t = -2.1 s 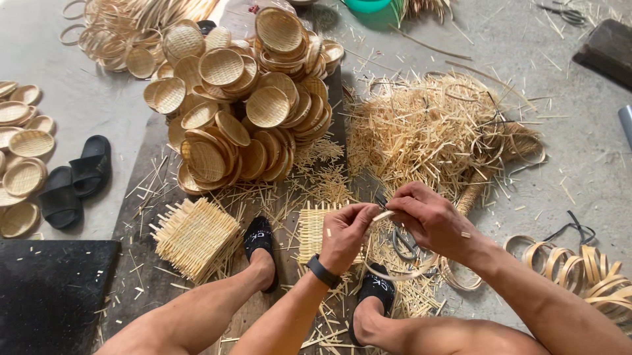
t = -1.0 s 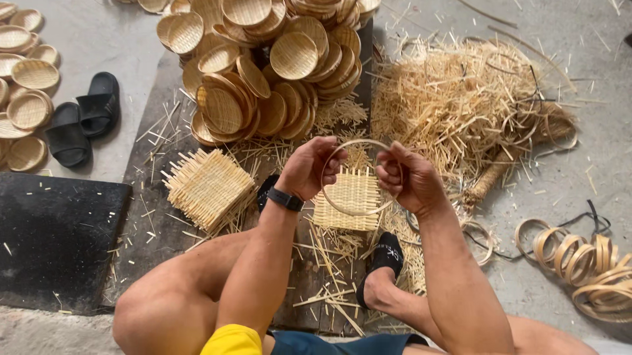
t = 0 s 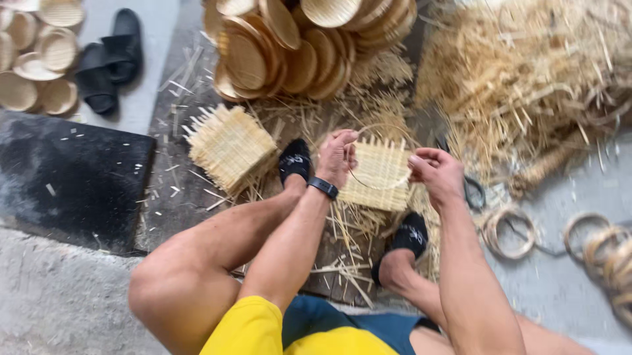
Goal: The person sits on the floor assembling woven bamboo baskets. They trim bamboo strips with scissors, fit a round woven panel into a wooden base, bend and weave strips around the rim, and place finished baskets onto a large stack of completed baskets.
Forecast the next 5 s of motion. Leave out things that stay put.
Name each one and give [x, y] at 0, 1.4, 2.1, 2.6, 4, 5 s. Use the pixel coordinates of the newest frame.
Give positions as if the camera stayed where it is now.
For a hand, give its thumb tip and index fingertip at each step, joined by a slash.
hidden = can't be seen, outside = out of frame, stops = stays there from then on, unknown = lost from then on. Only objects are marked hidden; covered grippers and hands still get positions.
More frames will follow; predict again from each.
thin bamboo hoop: [382, 157] [364, 193] hidden hidden hidden hidden
woven bamboo panel: [375, 176] [375, 176] [384, 202] [373, 200] [381, 193] [380, 181]
left hand: [354, 133]/[351, 132] [346, 183]/[342, 178] [364, 176]/[365, 165] [370, 170]/[366, 169] [396, 165]/[386, 167] [375, 192]/[385, 164]
right hand: [413, 157]/[415, 154] [388, 187]/[390, 185] [398, 196]/[388, 208] [355, 213]/[356, 229] [386, 168]/[391, 177] [441, 208]/[466, 197]

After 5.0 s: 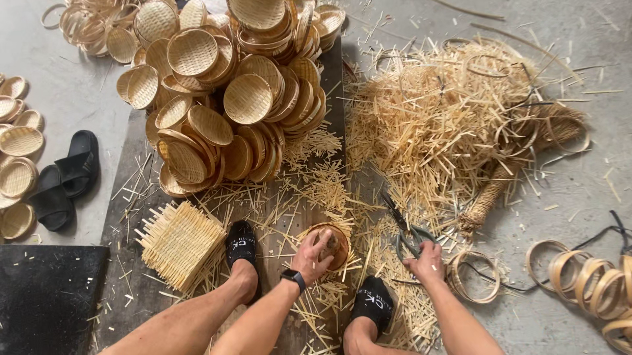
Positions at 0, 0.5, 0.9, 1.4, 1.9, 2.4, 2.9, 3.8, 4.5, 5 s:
large metal scissors: [407, 230] [405, 240] [392, 261] [378, 249] [377, 249] [384, 248] [380, 247] [373, 245] stops
left hand: [331, 256]/[332, 227] [333, 247]/[336, 222] [341, 254]/[328, 230] [341, 261]/[334, 234] [332, 261]/[325, 231] [331, 268]/[331, 235] [334, 260]/[310, 233] [316, 267]/[333, 245] [331, 272]/[323, 237] [327, 266]/[319, 235]
right hand: [402, 258]/[423, 242] [404, 269]/[411, 260] [384, 275]/[402, 263] [394, 252]/[398, 253] [378, 261]/[397, 251] [399, 252]/[407, 254] [385, 254]/[399, 251] [384, 249]/[392, 242] stops

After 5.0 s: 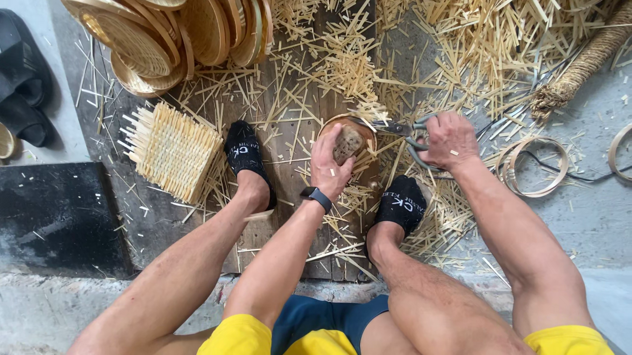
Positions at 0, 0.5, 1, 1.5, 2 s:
large metal scissors: [407, 132] [397, 131] [448, 108] [459, 106] [459, 106]
round wooden mold with block handle: [348, 141] [353, 147] [354, 145] [366, 148] [365, 138]
left hand: [349, 160]/[338, 123] [335, 160]/[363, 132] [343, 164]/[357, 132] [355, 126]/[348, 118] [337, 121]/[341, 120]
right hand: [423, 138]/[434, 127] [409, 148]/[431, 127] [445, 129]/[476, 121] [381, 132]/[383, 130] [389, 142]/[386, 146]

